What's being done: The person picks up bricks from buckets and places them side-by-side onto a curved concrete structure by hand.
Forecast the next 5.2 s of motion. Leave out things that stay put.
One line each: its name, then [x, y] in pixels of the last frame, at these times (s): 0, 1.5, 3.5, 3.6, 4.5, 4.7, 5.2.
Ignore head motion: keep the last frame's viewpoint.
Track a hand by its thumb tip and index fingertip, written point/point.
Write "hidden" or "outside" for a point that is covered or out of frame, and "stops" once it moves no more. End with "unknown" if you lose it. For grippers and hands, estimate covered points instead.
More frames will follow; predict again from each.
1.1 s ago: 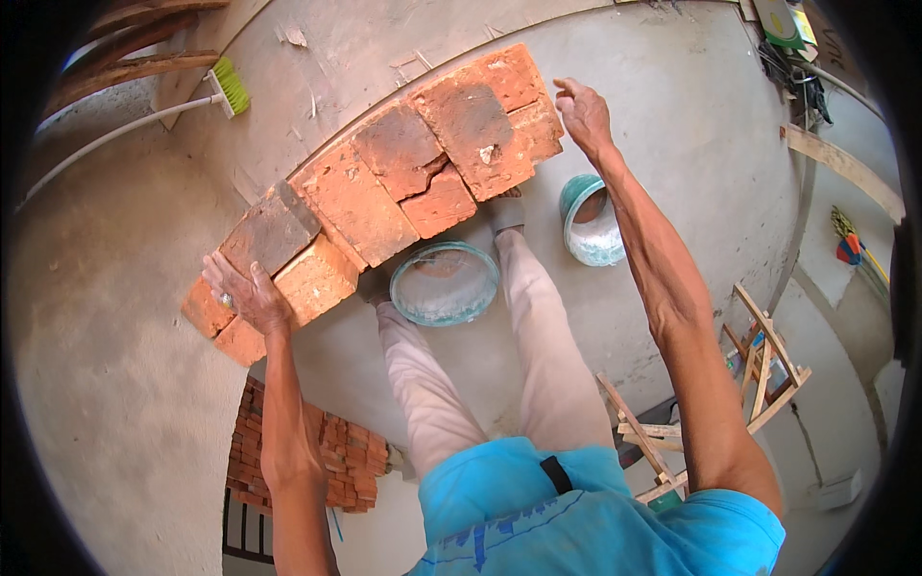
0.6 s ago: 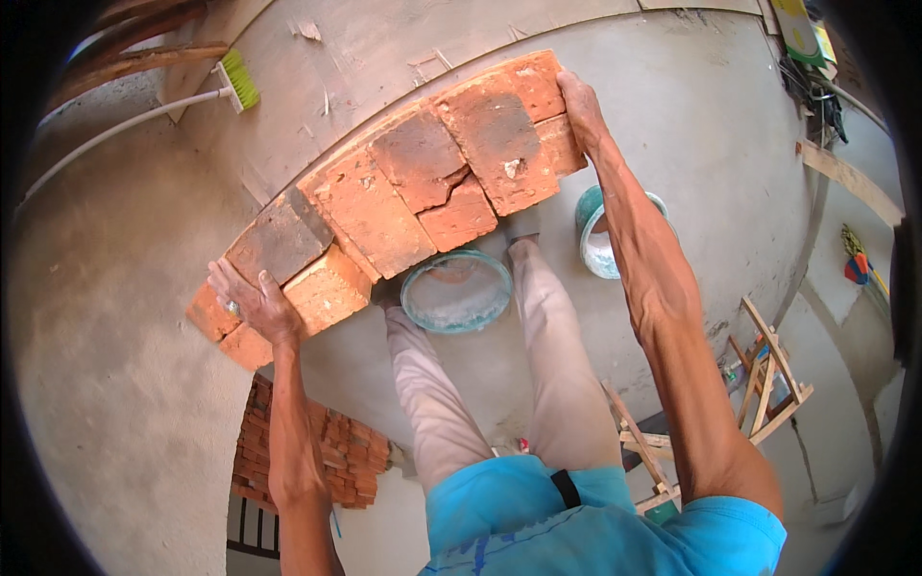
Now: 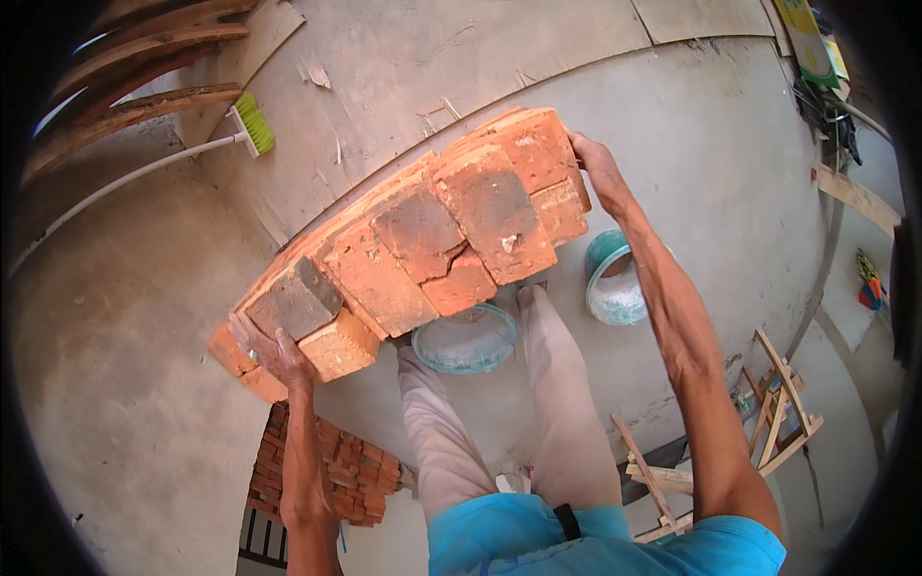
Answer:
left hand: [280, 326]/[240, 311] [281, 328]/[241, 314] [292, 318]/[247, 306] [293, 318]/[248, 306] [292, 314]/[247, 305] stops
right hand: [575, 139]/[558, 130] [547, 119]/[546, 99] [467, 139]/[455, 102] [466, 146]/[451, 110] [484, 323]/[487, 318] [493, 334]/[492, 328] [496, 376]/[485, 367]

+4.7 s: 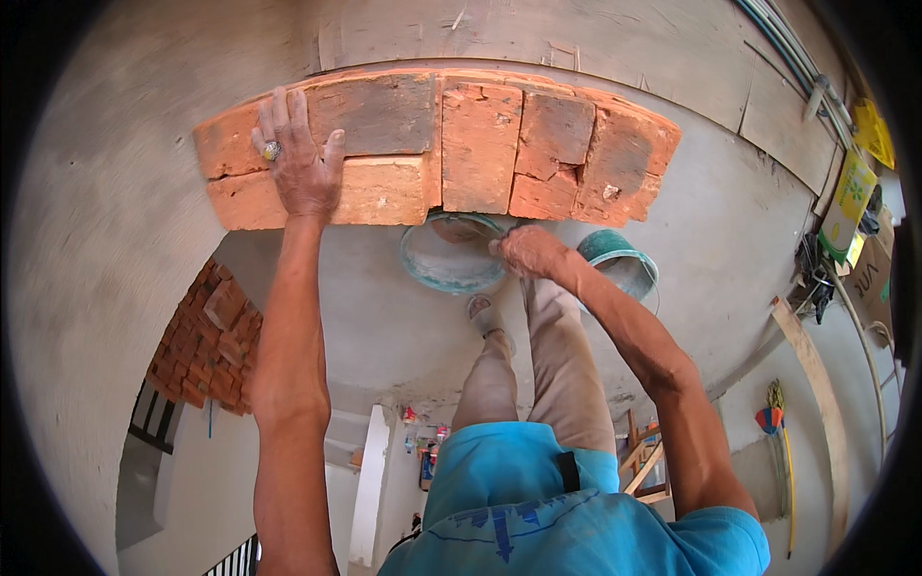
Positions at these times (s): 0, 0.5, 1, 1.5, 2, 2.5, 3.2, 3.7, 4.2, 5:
left hand: [343, 132]/[301, 93] [348, 127]/[306, 89] [359, 118]/[308, 81] [328, 287]/[313, 273] [276, 257]/[292, 244] [256, 192]/[269, 190] [310, 276]/[310, 262] [328, 375]/[330, 369] [401, 349]/[392, 332] [515, 302]/[489, 268]
right hand: [507, 259]/[506, 254] [492, 299]/[484, 287] [523, 170]/[510, 150] [412, 256]/[374, 226] [378, 152]/[361, 108] [389, 141]/[375, 97] [505, 271]/[505, 240] [557, 353]/[559, 339] [575, 357]/[580, 341] [643, 308]/[654, 306]

